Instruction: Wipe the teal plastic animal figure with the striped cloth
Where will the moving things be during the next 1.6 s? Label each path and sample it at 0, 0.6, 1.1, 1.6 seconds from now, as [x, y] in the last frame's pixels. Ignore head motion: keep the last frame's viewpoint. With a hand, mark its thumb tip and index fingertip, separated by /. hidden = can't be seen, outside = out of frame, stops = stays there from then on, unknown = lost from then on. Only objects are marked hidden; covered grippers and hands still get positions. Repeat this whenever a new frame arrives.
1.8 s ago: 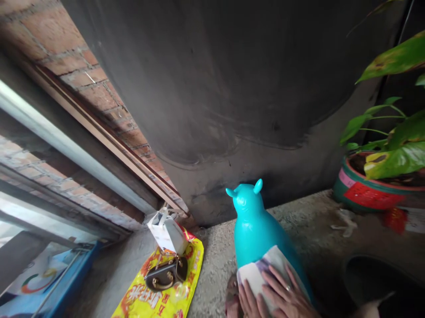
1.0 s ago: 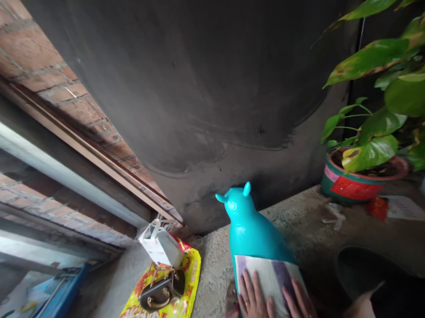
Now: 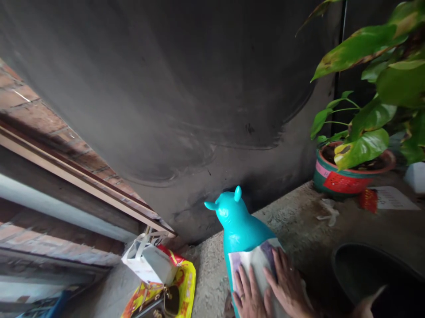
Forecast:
white and purple striped cloth: [260, 274] [262, 280] [249, 251] [257, 273]
left hand: [260, 285]/[248, 268] [261, 292]/[248, 275] [243, 260]/[236, 246] [252, 281]/[242, 264]
right hand: [266, 271]/[273, 253] [272, 291]/[280, 270] [249, 242]/[254, 226] [269, 290]/[256, 271]

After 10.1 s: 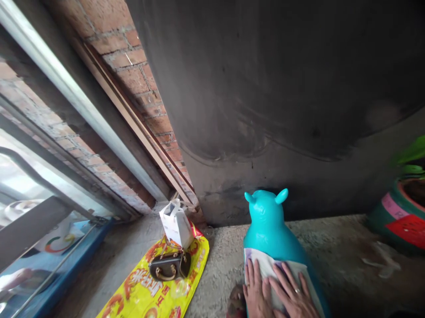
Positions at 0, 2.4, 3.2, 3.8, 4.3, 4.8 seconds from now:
white and purple striped cloth: [277, 282] [279, 290] [283, 282] [280, 277] [275, 255] [281, 285]
left hand: [262, 281]/[254, 264] [268, 295]/[256, 276] [279, 285]/[267, 265] [277, 288]/[264, 269] [265, 257]/[255, 243] [271, 295]/[262, 271]
right hand: [280, 305]/[267, 280] [288, 295]/[299, 275] [294, 293]/[296, 272] [294, 294]/[300, 275] [274, 242]/[282, 231] [292, 306]/[290, 284]

